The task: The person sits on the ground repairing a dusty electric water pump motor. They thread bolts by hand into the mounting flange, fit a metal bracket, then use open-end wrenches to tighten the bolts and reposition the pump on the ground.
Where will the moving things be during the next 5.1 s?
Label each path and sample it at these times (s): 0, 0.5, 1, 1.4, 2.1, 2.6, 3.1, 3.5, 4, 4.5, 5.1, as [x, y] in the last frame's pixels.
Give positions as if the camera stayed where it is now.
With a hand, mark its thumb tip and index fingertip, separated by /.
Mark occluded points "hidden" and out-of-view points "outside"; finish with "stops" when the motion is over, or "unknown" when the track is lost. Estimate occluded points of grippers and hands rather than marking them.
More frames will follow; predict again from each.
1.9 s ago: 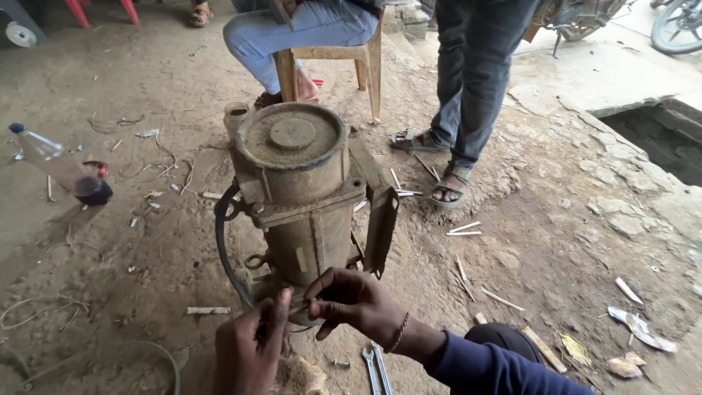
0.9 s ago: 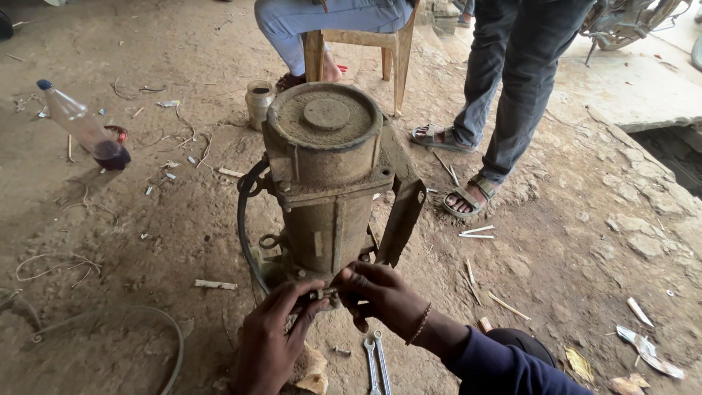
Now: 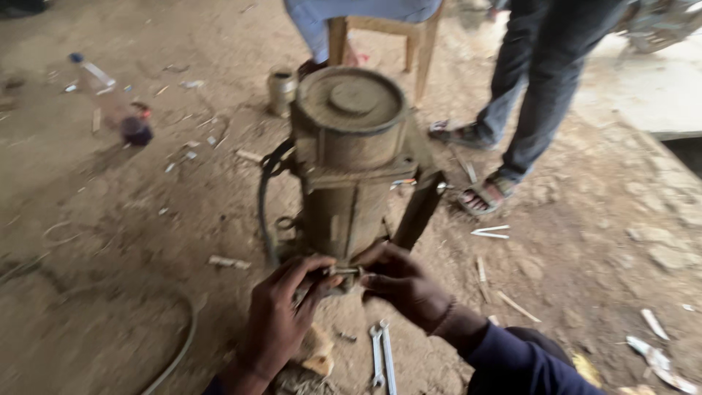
steel hex bolt: [344, 271] [347, 279] [351, 288] [356, 287] [358, 292] [359, 293] [359, 295] [354, 304] [353, 307] [460, 237] [406, 169]
left hand: [329, 282]/[325, 263] [340, 285]/[336, 268] [347, 295]/[337, 296] [351, 300]/[343, 283] [361, 305]/[351, 293] [355, 298]/[346, 297] [353, 298]/[344, 303] [340, 293]/[336, 325] [339, 295]/[329, 336] [382, 285]/[381, 278] [409, 219]/[403, 212]
right hand: [375, 265]/[368, 264] [379, 268]/[371, 265] [367, 292]/[360, 299] [374, 276]/[366, 287] [376, 281]/[369, 289] [367, 287]/[359, 306] [371, 300]/[363, 307] [374, 302]/[361, 307] [368, 312]/[365, 305] [443, 235]/[443, 221] [405, 171]/[421, 154]

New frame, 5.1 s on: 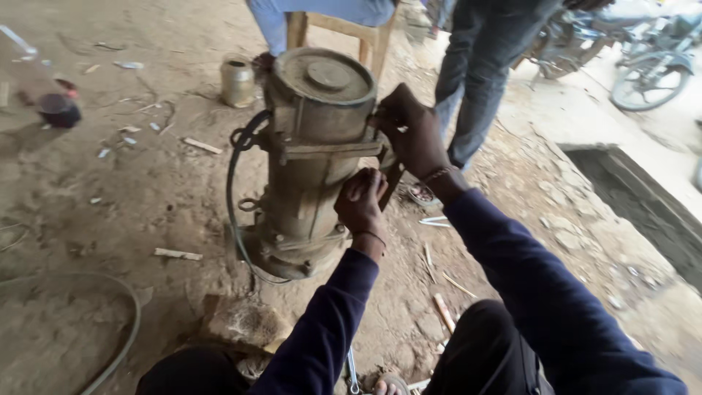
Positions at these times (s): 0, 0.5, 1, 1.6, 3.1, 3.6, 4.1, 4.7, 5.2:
steel hex bolt: [374, 118] [365, 136] [369, 126] stops
left hand: [374, 174]/[368, 170] [371, 156]/[362, 150] [364, 158]/[358, 151] [362, 150]/[358, 144] stops
right hand: [374, 121]/[388, 104] [363, 133]/[364, 129] [372, 118]/[369, 114] [364, 118]/[362, 116] [365, 122]/[377, 118] [361, 121]/[368, 111] [365, 120]/[376, 118] [362, 120]/[373, 117] [367, 125]/[376, 122]

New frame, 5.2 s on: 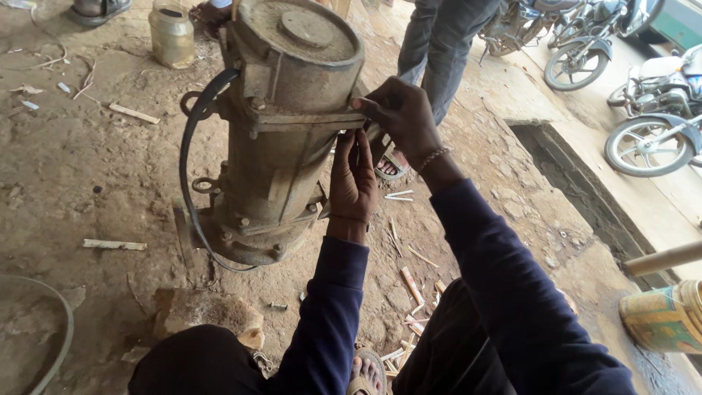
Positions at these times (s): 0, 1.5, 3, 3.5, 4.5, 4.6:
steel hex bolt: [358, 105] hidden hidden [371, 116] [353, 119] [363, 118]
left hand: [347, 139]/[347, 126] [378, 157]/[369, 138] [350, 144]/[354, 134] [350, 144]/[352, 134] [341, 147]/[344, 140] [341, 146]/[345, 140]
right hand: [361, 108]/[370, 104] [370, 114]/[367, 97] [371, 113]/[369, 99] [374, 113]/[372, 105] [360, 116]/[369, 119] [365, 115]/[363, 105]

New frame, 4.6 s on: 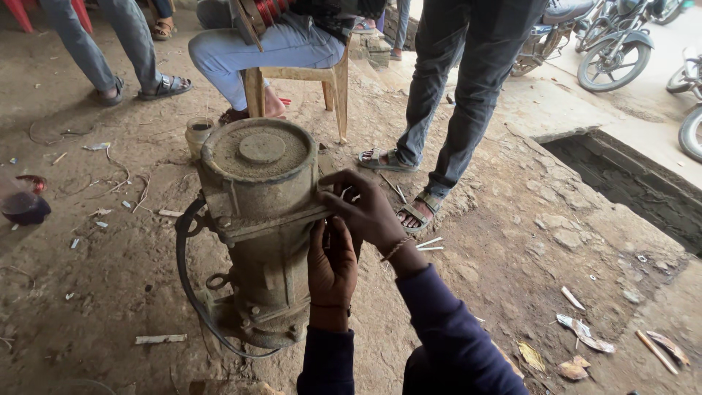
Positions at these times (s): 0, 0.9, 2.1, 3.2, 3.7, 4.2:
right hand: [321, 199]/[321, 188] [320, 195]/[322, 192] [322, 198]/[329, 197] [328, 196]/[329, 192] [331, 195]/[332, 194] [322, 194]/[334, 199]

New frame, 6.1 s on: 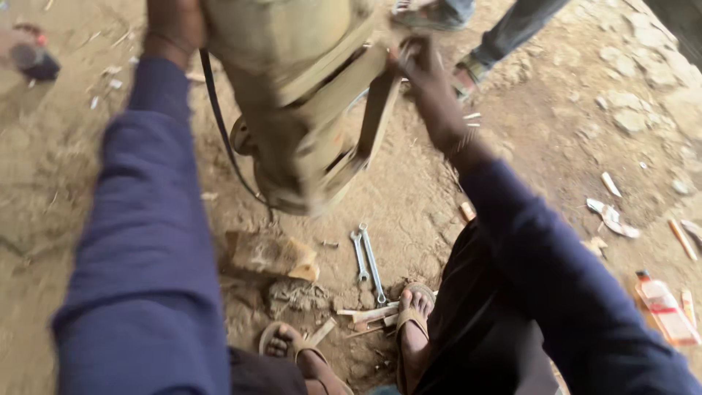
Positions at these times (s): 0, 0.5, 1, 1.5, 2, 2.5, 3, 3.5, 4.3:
dusty electric pump motor: [302, 93] [257, 78] [288, 96] [255, 51] [255, 51] [249, 55] [270, 64] [274, 84] [281, 78]
steel hex bolt: [328, 244] [328, 244] [328, 244] hidden hidden hidden hidden hidden [343, 131]
right hand: [393, 57]/[398, 45] [278, 154]/[287, 140] [355, 105]/[341, 126] [315, 230]/[315, 211] [389, 182]/[397, 182] outside outside [363, 3]/outside [355, 100]/[349, 92]

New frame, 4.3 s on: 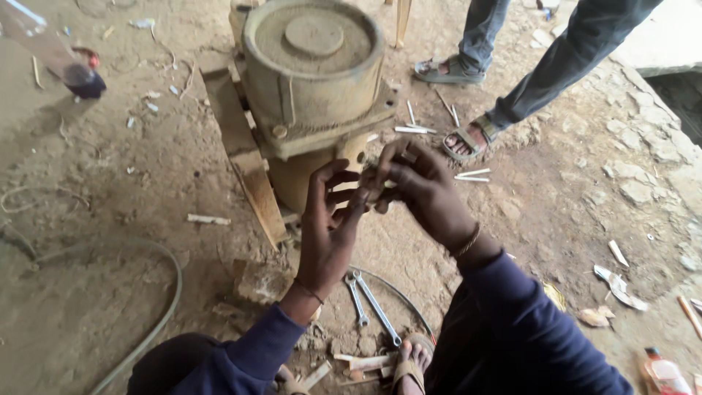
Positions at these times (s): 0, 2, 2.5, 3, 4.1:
steel hex bolt: [370, 187] hidden hidden [367, 208] [357, 227]
right hand: [388, 166]/[383, 157] [393, 216]/[395, 208] [390, 204]/[374, 217] [389, 203]/[379, 202] [375, 229]/[367, 226]

